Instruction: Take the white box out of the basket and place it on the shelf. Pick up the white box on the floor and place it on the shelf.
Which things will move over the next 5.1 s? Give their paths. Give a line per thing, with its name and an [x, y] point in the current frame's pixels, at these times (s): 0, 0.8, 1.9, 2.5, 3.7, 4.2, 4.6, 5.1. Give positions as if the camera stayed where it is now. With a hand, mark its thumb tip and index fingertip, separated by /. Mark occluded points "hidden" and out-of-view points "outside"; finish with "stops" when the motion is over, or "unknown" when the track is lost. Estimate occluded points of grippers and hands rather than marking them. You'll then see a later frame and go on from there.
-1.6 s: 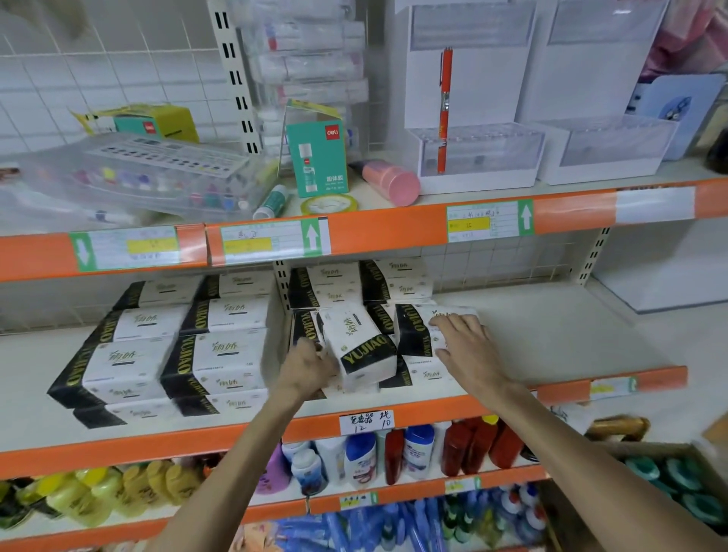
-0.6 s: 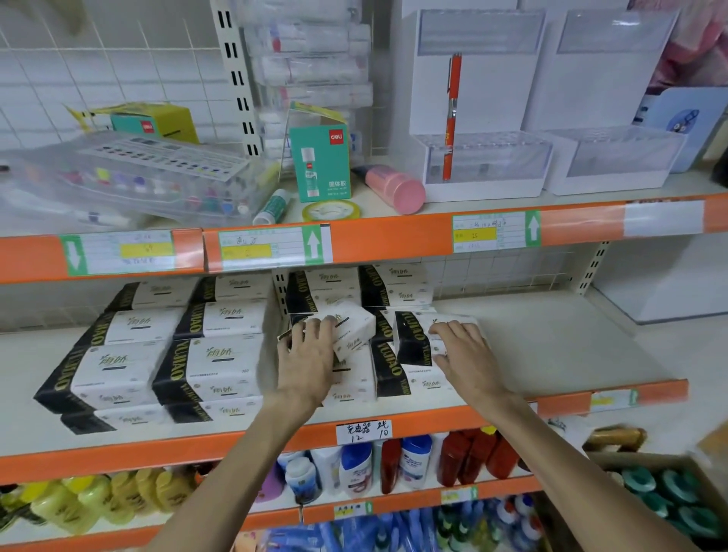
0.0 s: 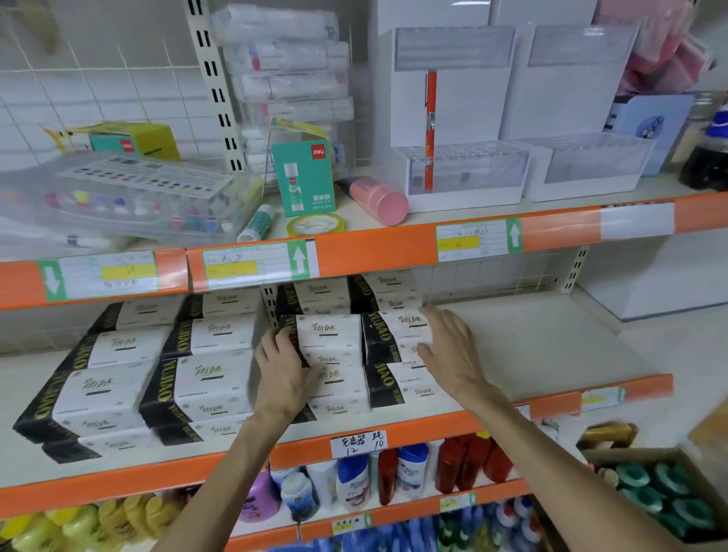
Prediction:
white and black tissue pack: [322, 339] [320, 326] stops
white and black tissue pack: [400, 333] [397, 318] stops
white and black tissue pack: hidden hidden outside outside outside outside outside [420, 551]
left hand: [322, 366]/[290, 333] [315, 340]/[280, 343] outside/[384, 551] outside outside outside outside outside/[374, 503]
right hand: [420, 344]/[421, 307] [408, 326]/[430, 304] outside/[468, 532] outside outside outside outside outside/[507, 467]

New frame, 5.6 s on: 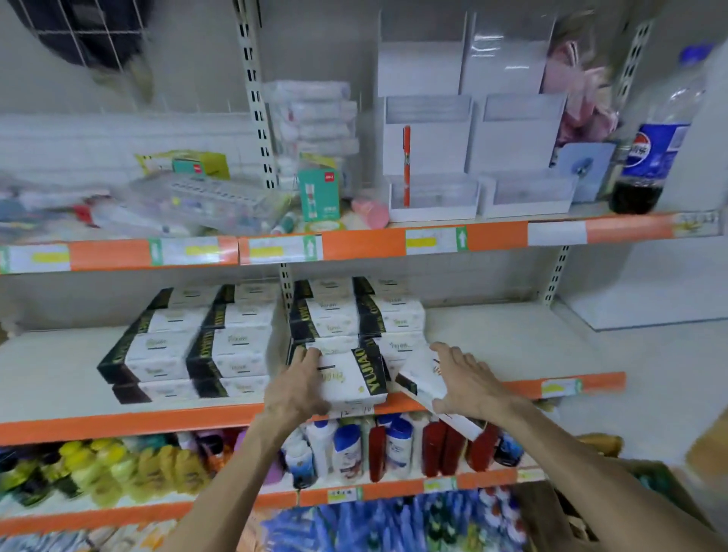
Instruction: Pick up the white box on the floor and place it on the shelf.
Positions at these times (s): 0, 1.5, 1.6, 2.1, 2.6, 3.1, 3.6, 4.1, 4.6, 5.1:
white and black tissue pack: [347, 376] [346, 347] [346, 347] [347, 348] [349, 349] [349, 350] [349, 351] [344, 347] [336, 351] [325, 351]
white and black tissue pack: [440, 392] [455, 327] [453, 329] [446, 320] [458, 360] [460, 359] [452, 331] [416, 341] [404, 337] [399, 337]
left hand: [328, 410]/[319, 364] [331, 370]/[323, 330] [332, 368]/[324, 329] [331, 370]/[322, 333] [335, 373]/[323, 337] [337, 375]/[321, 334] [336, 373]/[320, 333] [340, 370]/[311, 336] [345, 371]/[305, 349] [335, 344]/[287, 344]
right hand: [433, 406]/[433, 343] [469, 334]/[474, 306] [468, 338]/[475, 307] [445, 344]/[408, 304] [437, 406]/[424, 366] [436, 377]/[465, 366] [458, 366]/[475, 315] [444, 360]/[419, 317] [417, 344]/[408, 313] [417, 343]/[408, 314]

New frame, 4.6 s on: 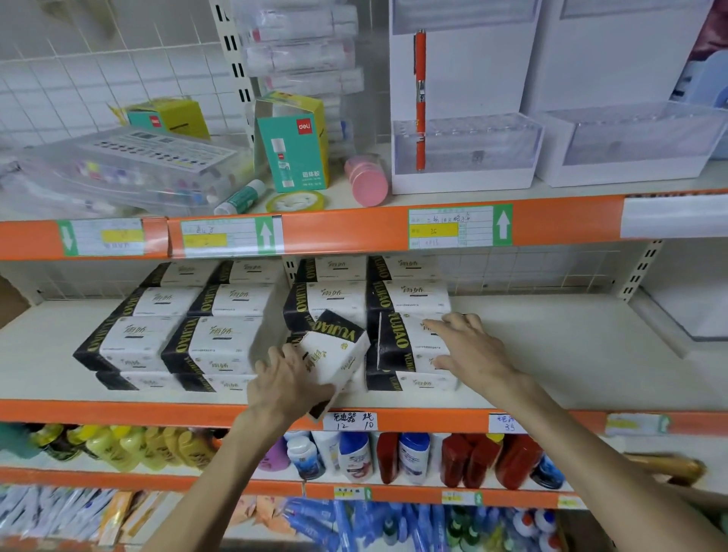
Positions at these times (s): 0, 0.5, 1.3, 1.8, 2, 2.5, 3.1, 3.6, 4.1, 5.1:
white and black tissue pack: [330, 356] [318, 355] [325, 337] [324, 337] [315, 340] stops
left hand: [336, 385]/[292, 352] [327, 349]/[274, 342] [318, 359]/[285, 332] [320, 366]/[282, 342] [312, 406]/[275, 370] outside outside outside outside outside
right hand: [434, 355]/[426, 312] [435, 354]/[426, 314] [423, 354]/[415, 315] [422, 356]/[416, 313] [449, 389]/[459, 340] outside outside outside outside outside

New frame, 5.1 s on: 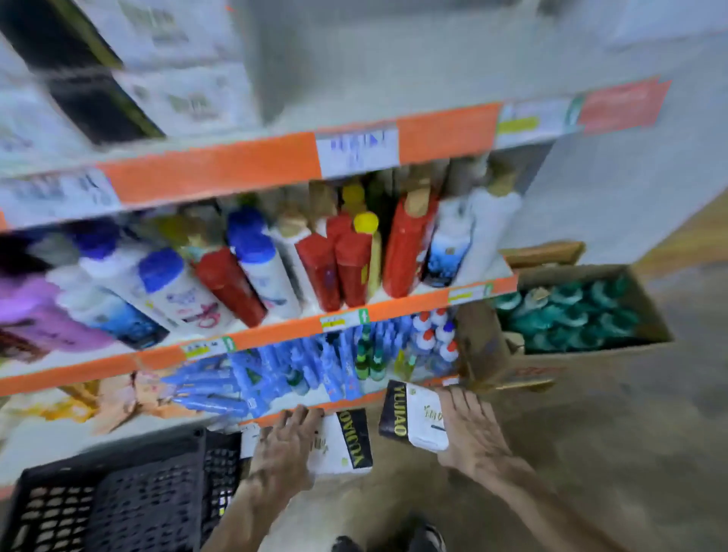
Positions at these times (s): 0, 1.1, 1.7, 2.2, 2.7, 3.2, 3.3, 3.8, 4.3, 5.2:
white and black tissue pack: [333, 442] outside [356, 12] outside outside outside outside outside outside outside
white and black tissue pack: [419, 415] outside [488, 56] [486, 48] [469, 23] [449, 9] [441, 3] [421, 0] outside outside
left hand: [312, 468]/[320, 408] [381, 58]/outside [354, 48]/[306, 3] outside [350, 10]/outside [311, 23]/outside [304, 12]/outside outside [324, 35]/outside [113, 181]/[152, 131]
right hand: [448, 478]/[442, 409] [630, 4]/outside [544, 54]/outside [536, 48]/outside outside [465, 26]/outside [458, 23]/outside [447, 6]/outside outside [300, 135]/[309, 96]

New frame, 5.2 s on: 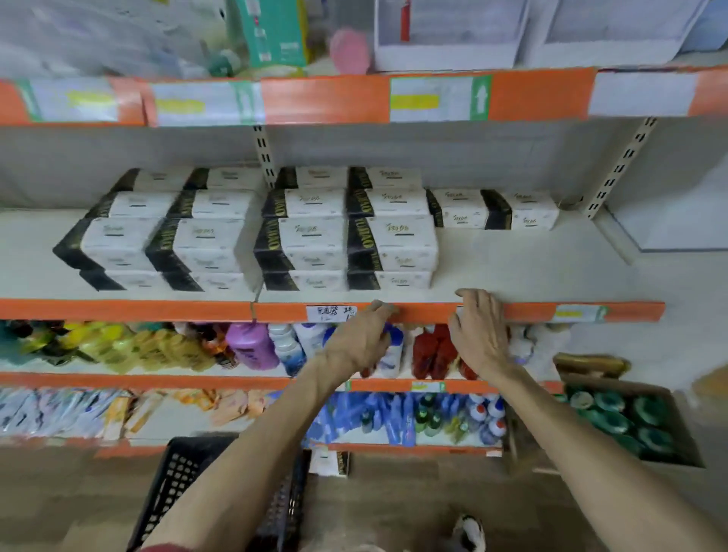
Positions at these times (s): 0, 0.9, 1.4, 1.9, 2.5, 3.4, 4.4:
white and black tissue pack: [330, 463] [330, 463] [330, 463] [337, 467] [350, 482] [405, 373] [513, 262]
left hand: [384, 332]/[395, 307] [315, 483]/[311, 472] [327, 489]/[318, 475] [329, 483]/[324, 469] [342, 474]/[328, 471] [387, 358]/[372, 361] [519, 267]/[500, 286]
right hand: [455, 317]/[460, 297] [384, 488]/[388, 468] [363, 481]/[368, 469] [347, 485]/[351, 468] [366, 484]/[371, 476] [440, 383]/[452, 377] [618, 309]/[619, 304]

